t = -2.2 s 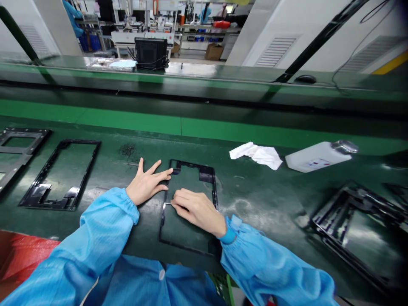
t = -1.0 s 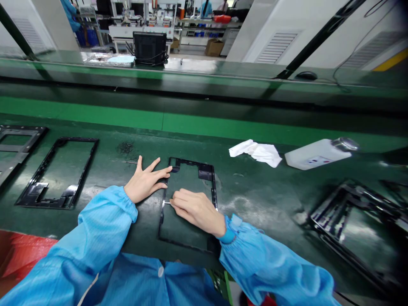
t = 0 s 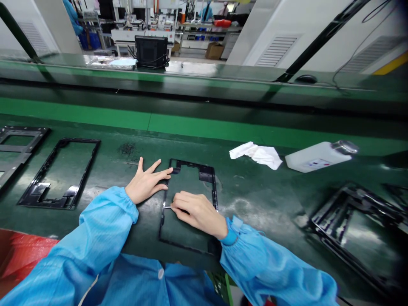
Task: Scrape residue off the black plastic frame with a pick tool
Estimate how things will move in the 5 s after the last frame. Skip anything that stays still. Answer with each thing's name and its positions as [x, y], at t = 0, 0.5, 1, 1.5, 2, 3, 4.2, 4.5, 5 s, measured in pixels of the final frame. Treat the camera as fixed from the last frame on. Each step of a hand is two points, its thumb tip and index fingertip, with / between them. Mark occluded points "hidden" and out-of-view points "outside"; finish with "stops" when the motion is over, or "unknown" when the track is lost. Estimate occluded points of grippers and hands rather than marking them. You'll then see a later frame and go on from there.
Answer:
metal tweezers pick tool: [170, 207] [172, 204] [172, 198] [178, 190] [181, 190] [173, 192] [170, 206] stops
left hand: [167, 186]/[174, 168] [168, 186]/[174, 168] [167, 184]/[173, 172] [172, 184]/[166, 189] [158, 173]/[162, 167] [162, 182]/[173, 179] [168, 191]/[173, 178] stops
right hand: [175, 206]/[176, 209] [175, 206]/[175, 207] [176, 198]/[176, 201] [179, 191]/[177, 190] [180, 190]/[179, 191] [176, 193]/[175, 196] [174, 206]/[174, 210] stops

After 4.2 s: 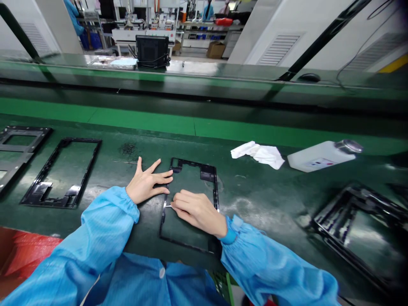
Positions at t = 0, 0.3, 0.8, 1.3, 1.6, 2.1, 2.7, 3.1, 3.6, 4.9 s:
metal tweezers pick tool: [171, 206] [171, 204] [171, 206] [174, 205] [172, 205] [172, 203] [172, 211] [169, 220] [166, 247] [179, 191]
left hand: [169, 190]/[174, 178] [170, 191]/[174, 178] [169, 191]/[174, 178] [169, 191]/[174, 178] [170, 190]/[174, 178] [169, 190]/[174, 178] [170, 190]/[174, 178] [169, 191]/[174, 177] [170, 191]/[174, 177] [172, 185]/[170, 187]
right hand: [175, 205]/[175, 209] [175, 206]/[175, 210] [176, 205]/[176, 209] [176, 205]/[175, 205] [174, 206]/[175, 208] [174, 203]/[176, 207] [174, 210]/[176, 214] [173, 218]/[175, 222] [169, 242]/[171, 247] [180, 192]/[179, 194]

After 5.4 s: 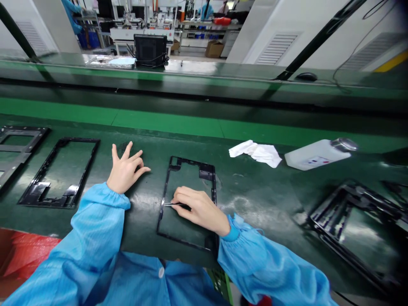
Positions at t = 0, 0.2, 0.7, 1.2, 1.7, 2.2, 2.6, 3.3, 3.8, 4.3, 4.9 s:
metal tweezers pick tool: [173, 204] [169, 208] [166, 209] [170, 208] [169, 202] [167, 209] [167, 204] [167, 203] [167, 206] [167, 203] [168, 210]
black plastic frame: [189, 201] [189, 201] [189, 201] [187, 201] [185, 188] stops
left hand: [150, 167]/[146, 167] [164, 185]/[171, 175] [170, 191]/[178, 178] [166, 199]/[177, 177] [164, 193]/[172, 170] unknown
right hand: [174, 203]/[175, 205] [172, 207]/[174, 211] [171, 211]/[173, 215] [174, 207]/[176, 210] [173, 203]/[172, 205] [172, 208]/[170, 212] [172, 206]/[170, 210] [172, 204]/[171, 208] [172, 206]/[171, 211] stops

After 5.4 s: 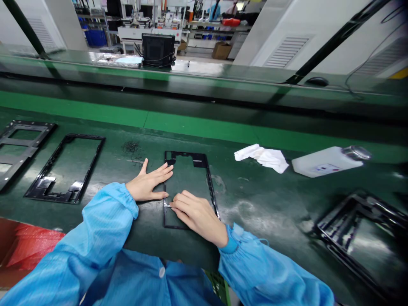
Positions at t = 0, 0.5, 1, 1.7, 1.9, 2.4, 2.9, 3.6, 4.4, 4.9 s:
metal tweezers pick tool: [170, 207] [173, 214] [175, 224] [184, 195] [172, 206] stops
left hand: [168, 193]/[178, 172] [167, 194]/[177, 171] [168, 194]/[177, 171] [165, 180]/[160, 184] [152, 168]/[152, 166] [171, 194]/[175, 168] unknown
right hand: [174, 207]/[172, 209] [176, 213]/[177, 218] [177, 219]/[177, 224] [183, 197]/[180, 196] [177, 205]/[176, 207] [174, 205]/[173, 208] [175, 206]/[173, 208] [175, 206]/[174, 209] [175, 209]/[174, 213] [175, 207]/[175, 212]

